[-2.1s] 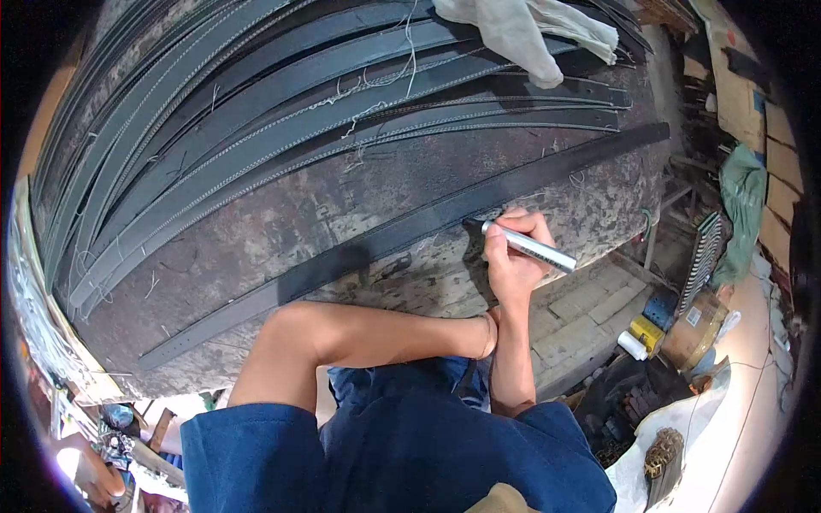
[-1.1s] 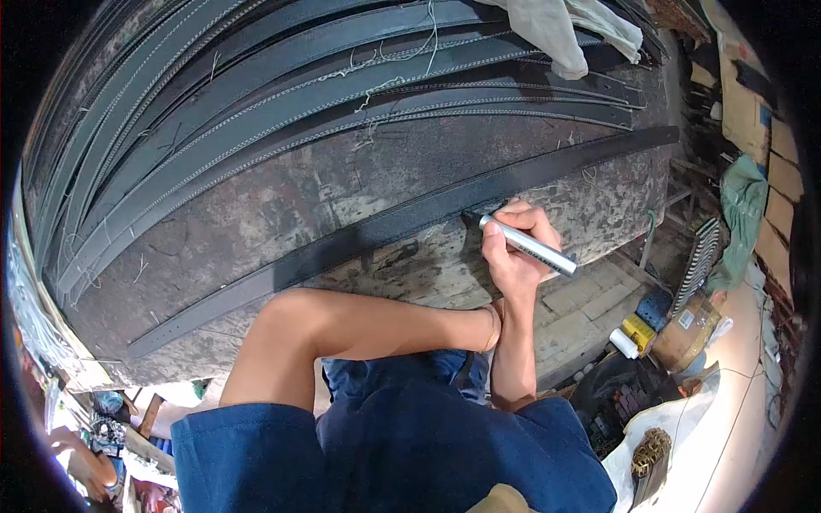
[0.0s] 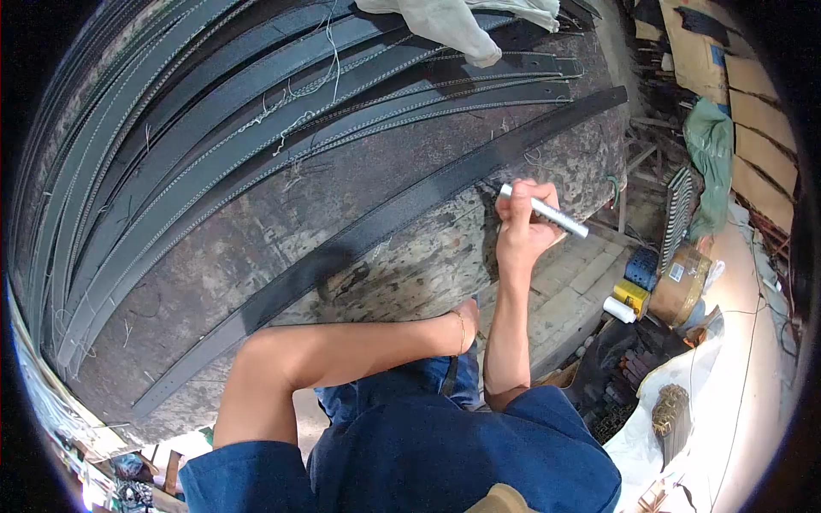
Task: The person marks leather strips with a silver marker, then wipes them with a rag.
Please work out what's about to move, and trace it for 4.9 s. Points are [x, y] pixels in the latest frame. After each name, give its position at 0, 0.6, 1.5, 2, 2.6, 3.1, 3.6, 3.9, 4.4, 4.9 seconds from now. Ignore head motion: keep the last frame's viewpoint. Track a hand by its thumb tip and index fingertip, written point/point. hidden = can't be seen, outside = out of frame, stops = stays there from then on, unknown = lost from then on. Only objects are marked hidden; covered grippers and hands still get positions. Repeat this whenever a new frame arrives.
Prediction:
silver marker pen: [543, 209] [530, 213] [531, 215] [532, 215] [522, 215] stops
right hand: [513, 186]/[521, 191] [503, 184]/[510, 197] [498, 188]/[506, 200] [493, 188]/[501, 200] [489, 187]/[496, 201] [491, 189]/[499, 203] [487, 190]/[496, 204] [488, 190]/[497, 204] [484, 191]/[495, 204] [492, 188]/[500, 200]

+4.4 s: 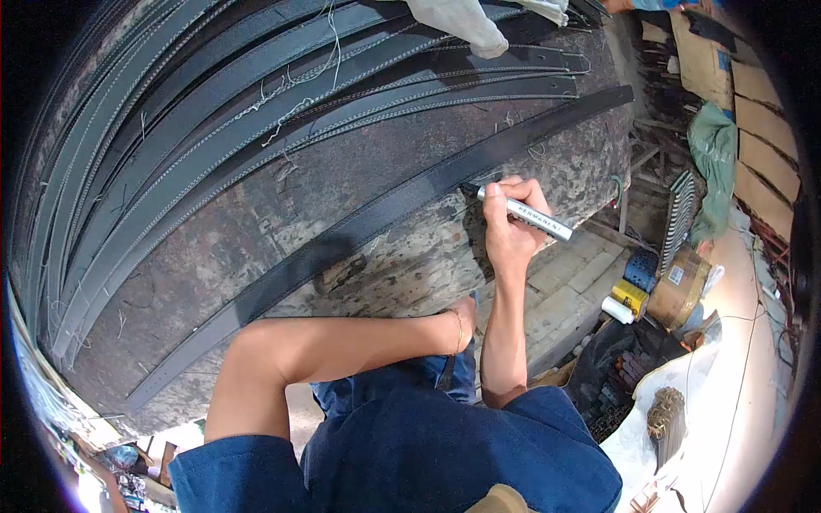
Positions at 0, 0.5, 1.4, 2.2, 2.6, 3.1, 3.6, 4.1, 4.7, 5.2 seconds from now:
silver marker pen: [522, 212] [528, 212] [592, 232] [573, 178] [577, 179] [573, 178] [597, 182] [583, 172] stops
left hand: [445, 336]/[450, 327] [446, 337]/[451, 328] [500, 302]/[506, 292] [485, 162]/[506, 145] [481, 161]/[502, 144] [481, 160]/[502, 144] [485, 161]/[525, 145] stops
right hand: [487, 185]/[497, 198] [494, 182]/[502, 195] [578, 204]/[591, 196] [546, 150]/[552, 156] [546, 151]/[552, 156] [550, 150]/[556, 156] [585, 154]/[585, 162] [562, 145]/[565, 152] stops

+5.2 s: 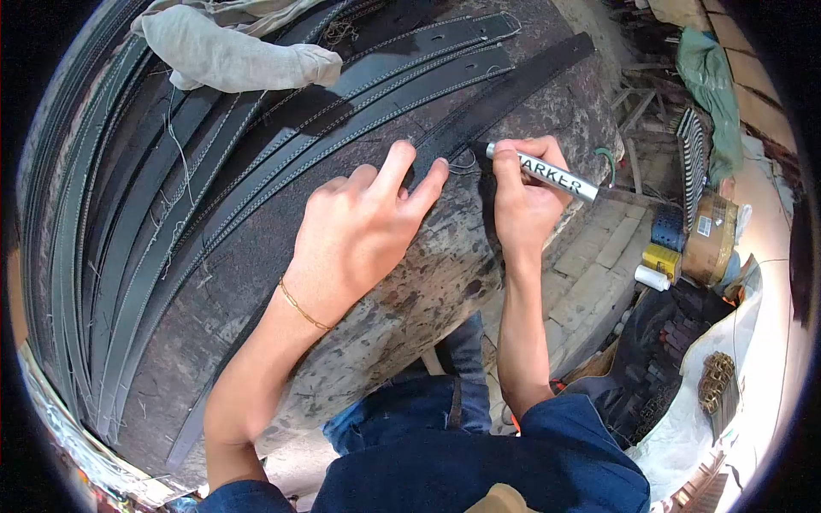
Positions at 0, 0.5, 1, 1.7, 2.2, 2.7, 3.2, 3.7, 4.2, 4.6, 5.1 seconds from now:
silver marker pen: [539, 169] [544, 170] [589, 125] [577, 127] [585, 131] [583, 134] [597, 149] [522, 130] stops
green cord with glowing tip: [608, 156] [608, 156] [608, 156] [608, 156] [608, 156] [608, 156] hidden hidden hidden hidden [620, 190]
black marker cap: hidden hidden hidden hidden hidden hidden hidden [439, 164] [423, 192] [448, 178] [475, 163]
left hand: [392, 201]/[438, 168] [396, 206]/[441, 169] [446, 178]/[473, 145] [442, 173]/[469, 147] [441, 177]/[463, 154] [439, 184]/[473, 148] [444, 181]/[471, 142] [437, 178]/[479, 145] [439, 163]/[454, 145] [475, 144]/[467, 142] [506, 149]/[485, 134]
right hand: [499, 139]/[506, 151] [508, 141]/[516, 151] [561, 96]/[558, 102] [545, 102]/[544, 113] [555, 103]/[554, 116] [552, 106]/[552, 115] [584, 129]/[575, 128] [587, 154]/[588, 161] [634, 161]/[634, 155] [649, 185]/[644, 168] [619, 185]/[611, 176]

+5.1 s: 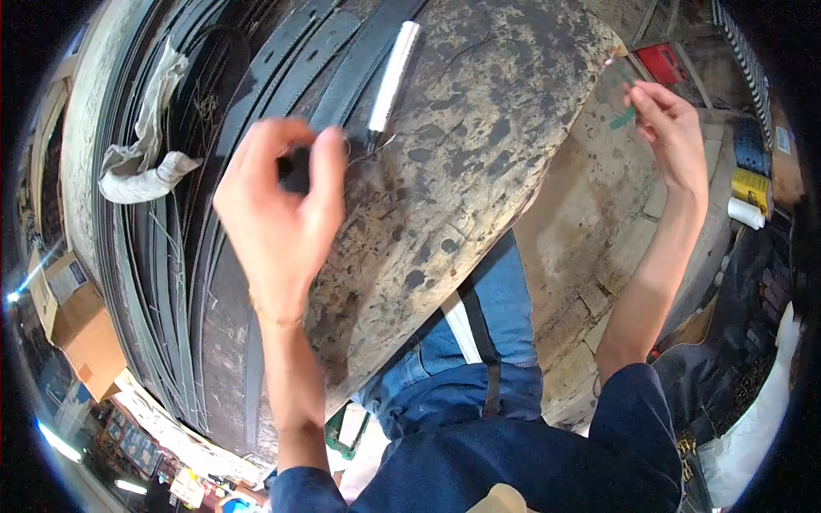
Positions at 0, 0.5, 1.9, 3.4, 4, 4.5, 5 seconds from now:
silver marker pen: [391, 82] [249, 195] [246, 227] [251, 216] [439, 259] [475, 70] [435, 64]
pale gray rag: [146, 154] [146, 154] [178, 172] [149, 131] stops
green cord with glowing tip: [630, 96] [494, 54] [370, 60] [601, 52] [592, 53] stops
black marker cap: [293, 171] [229, 238] hidden hidden hidden hidden hidden
left hand: [328, 133]/[302, 132] [253, 214]/[237, 219] [160, 190]/[162, 190] [260, 223]/[239, 212] [415, 289]/[413, 267] [301, 183]/[325, 136] [304, 183]/[326, 139]
right hand: [628, 90]/[619, 82] [500, 48]/[490, 26] [387, 52]/[386, 41] [600, 49]/[599, 31] [440, 255]/[414, 213] [492, 57]/[454, 36] [426, 63]/[420, 32]

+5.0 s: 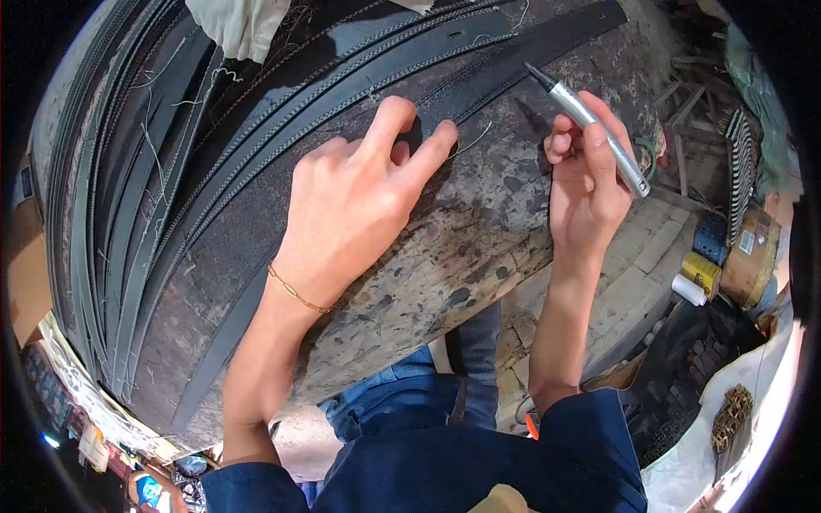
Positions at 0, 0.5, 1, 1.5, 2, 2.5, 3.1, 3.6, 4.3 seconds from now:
silver marker pen: [594, 131] [620, 134] [530, 363] [529, 340] [400, 234] [347, 220] [456, 216] [262, 112] hidden
green cord with glowing tip: [649, 154] [649, 154] [649, 154] [649, 154] [655, 157] [679, 146] [588, 117] [491, 117] [482, 120]
black marker cap: hidden hidden [353, 285] [330, 286] [312, 287] [297, 288] hidden hidden hidden
left hand: [385, 161]/[442, 129] [371, 145]/[417, 115] [380, 288]/[338, 204] [488, 344]/[475, 291] [370, 260]/[348, 257] [338, 242]/[314, 248] [403, 178]/[452, 131] [250, 72]/[252, 28] outside
right hand: [594, 128]/[584, 91] [623, 147]/[630, 116] [521, 351]/[520, 300] [493, 361]/[496, 327] [658, 157]/[663, 146] [678, 149]/[673, 129] [607, 88]/[594, 84] [512, 120]/[508, 113] [505, 124]/[504, 112]

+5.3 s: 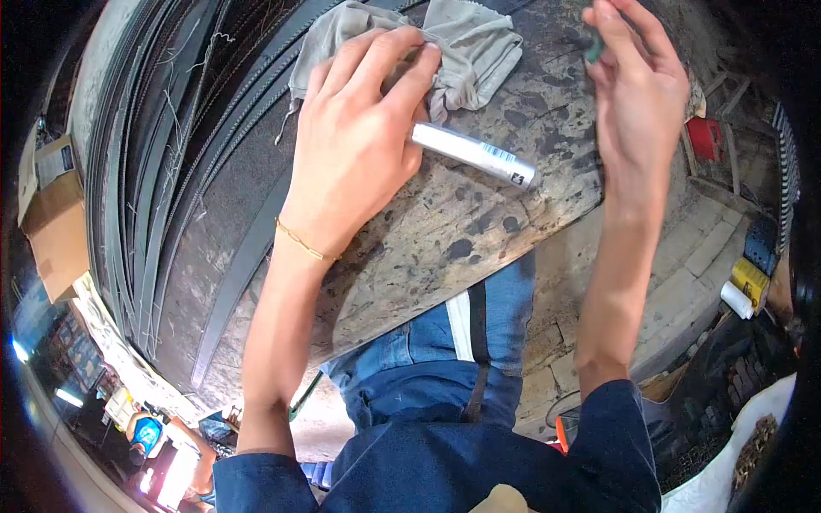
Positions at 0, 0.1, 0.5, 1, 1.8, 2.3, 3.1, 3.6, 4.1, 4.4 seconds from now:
silver marker pen: [468, 153] [468, 150] [489, 126] [422, 176] [485, 123] [414, 127] [470, 105] [440, 259] [567, 345] [687, 90]
pale gray rag: [417, 54] [414, 58] [412, 42] [362, 113] [356, 105] [379, 117] outside outside outside hidden
green cord with glowing tip: [595, 45] [629, 63] [722, 127] [712, 141] [695, 121] [685, 101] [682, 95] [682, 95] [682, 95] hidden
left hand: [406, 99]/[434, 51] [408, 102]/[433, 54] [408, 100]/[428, 51] [363, 172]/[376, 105] [436, 152]/[430, 55] [401, 143]/[406, 84] [409, 84]/[428, 35] [413, 180]/[388, 160] [457, 328]/[429, 275] [363, 172]/[348, 147]
right hand: [609, 10]/outside [642, 31]/[635, 8] [730, 108]/[723, 78] [719, 135]/[719, 118] [701, 118]/[697, 100] [692, 102]/[689, 84] [712, 95]/[710, 79] [649, 255]/[641, 144] [630, 345]/[600, 318] [721, 114]/[664, 44]

